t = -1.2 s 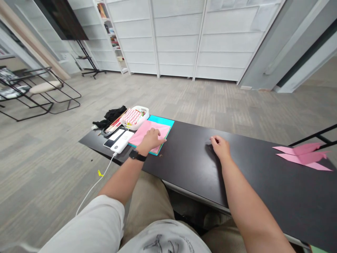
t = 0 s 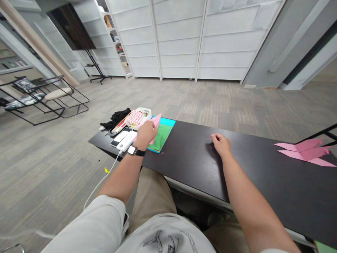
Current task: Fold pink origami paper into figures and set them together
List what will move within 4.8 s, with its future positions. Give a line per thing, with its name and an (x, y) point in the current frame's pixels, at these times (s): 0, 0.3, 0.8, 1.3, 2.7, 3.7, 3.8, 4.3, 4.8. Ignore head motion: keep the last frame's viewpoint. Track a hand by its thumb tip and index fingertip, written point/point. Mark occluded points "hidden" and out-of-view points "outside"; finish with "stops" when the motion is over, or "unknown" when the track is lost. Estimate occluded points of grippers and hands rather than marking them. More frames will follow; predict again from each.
pink paper sheet: (155, 125) (176, 116) (205, 145) (204, 148) (203, 149) (201, 150) (201, 149) (201, 149) (204, 148)
left hand: (155, 128)/(154, 129) (180, 126)/(180, 126) (202, 159)/(204, 158) (191, 157)/(193, 149) (191, 156)/(193, 149) (191, 158)/(194, 150) (190, 158)/(194, 150) (190, 158)/(193, 150) (195, 143)/(197, 139)
right hand: (211, 136)/(210, 138) (218, 132)/(216, 133) (217, 141)/(220, 134) (215, 142)/(213, 138) stops

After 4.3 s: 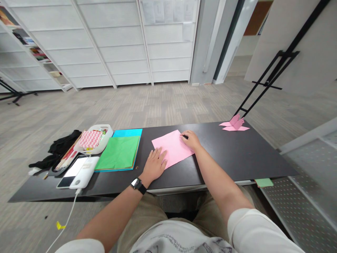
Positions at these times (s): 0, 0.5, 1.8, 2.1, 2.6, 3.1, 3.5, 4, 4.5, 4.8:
pink paper sheet: (173, 148) (175, 147) (172, 150) (171, 150) (178, 141) (177, 141) (177, 141) (176, 139) (170, 136) (173, 137)
left hand: (166, 161)/(167, 152) (166, 145)/(168, 140) (171, 150)/(169, 140) (171, 152)/(168, 138) (173, 158)/(171, 142) (171, 151)/(172, 143) (171, 155)/(172, 144) (170, 149)/(171, 151) (163, 142)/(165, 143) (168, 152)/(167, 137)
right hand: (182, 137)/(180, 137) (183, 137)/(181, 137) (175, 144)/(174, 136) (173, 149)/(170, 138) (181, 141)/(180, 131) (179, 142)/(180, 132) (187, 138)/(186, 133) (186, 138)/(184, 135) (185, 142)/(181, 139) (186, 139)/(184, 141)

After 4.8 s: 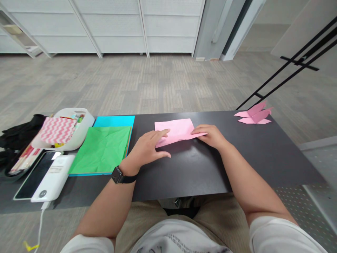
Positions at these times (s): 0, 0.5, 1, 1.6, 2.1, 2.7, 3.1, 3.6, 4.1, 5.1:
pink paper sheet: (176, 131) (176, 131) (175, 130) (174, 134) (169, 135) (170, 135) (172, 134) (171, 135) (170, 135) (173, 131)
left hand: (170, 153)/(170, 132) (161, 142)/(164, 143) (158, 136)/(149, 120) (165, 139)/(167, 133) (164, 141)/(170, 134) (169, 143)/(168, 131) (169, 143)/(168, 131) (171, 143)/(170, 132) (164, 143)/(164, 131) (162, 139)/(166, 128)
right hand: (194, 134)/(190, 136) (195, 136)/(192, 137) (194, 133)/(192, 120) (188, 137)/(187, 120) (174, 142)/(171, 131) (175, 141)/(175, 127) (191, 136)/(197, 122) (178, 143)/(175, 133) (179, 142)/(176, 133) (180, 139)/(178, 130)

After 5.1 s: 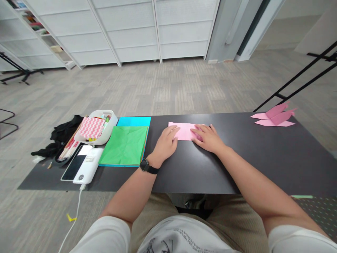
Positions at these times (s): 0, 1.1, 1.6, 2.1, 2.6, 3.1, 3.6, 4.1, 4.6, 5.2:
pink paper sheet: (186, 131) (186, 131) (183, 131) (189, 130) (189, 133) (190, 136) (190, 133) (197, 138) (188, 138) (189, 135)
left hand: (175, 138)/(180, 128) (185, 145)/(186, 136) (183, 139)/(184, 139) (176, 129)/(177, 132) (185, 136)/(179, 135) (184, 136)/(180, 138) (184, 135)/(179, 141) (181, 138)/(183, 140) (179, 144)/(184, 142) (182, 141)/(183, 141)
right hand: (192, 139)/(191, 130) (201, 135)/(198, 127) (205, 138)/(196, 133) (197, 139)/(195, 128) (196, 133)/(200, 137) (196, 134)/(196, 136) (198, 134)/(197, 134) (200, 136)/(200, 133) (195, 142)/(191, 140) (194, 143)/(192, 142)

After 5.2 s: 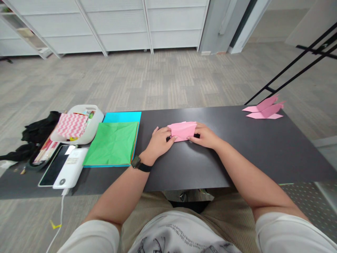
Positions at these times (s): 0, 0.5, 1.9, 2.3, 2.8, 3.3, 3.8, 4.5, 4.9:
pink paper sheet: (183, 131) (179, 130) (179, 130) (179, 130) (176, 127) (175, 127) (176, 132) (180, 134) (180, 135)
left hand: (175, 137)/(177, 136) (173, 137)/(175, 126) (175, 141)/(173, 129) (175, 141)/(173, 129) (175, 138)/(171, 126) (180, 143)/(184, 136) (184, 148)/(187, 143) (172, 140)/(173, 130) (173, 141)/(175, 130)
right hand: (188, 138)/(185, 137) (187, 132)/(187, 128) (180, 137)/(185, 121) (191, 131)/(198, 117) (186, 137)/(182, 134) (188, 138)/(182, 136) (187, 135)/(184, 132) (188, 136)/(187, 131) (187, 138)/(182, 131)

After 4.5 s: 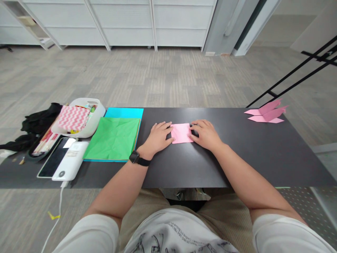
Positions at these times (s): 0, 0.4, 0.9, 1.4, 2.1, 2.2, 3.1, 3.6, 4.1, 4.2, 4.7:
left hand: (173, 138)/(174, 128) (174, 139)/(176, 129) (174, 142)/(179, 133) (174, 141)/(180, 135) (172, 141)/(182, 140) (172, 141)/(182, 140) (173, 141)/(182, 141) (174, 141)/(182, 141) (176, 143)/(179, 132) (174, 142)/(178, 134) (174, 132)/(174, 121)
right hand: (189, 135)/(188, 131) (188, 137)/(184, 130) (188, 138)/(184, 130) (188, 139)/(185, 130) (189, 132)/(185, 128) (190, 135)/(186, 128) (191, 132)/(188, 126) (191, 129)/(188, 122) (189, 137)/(183, 130) stops

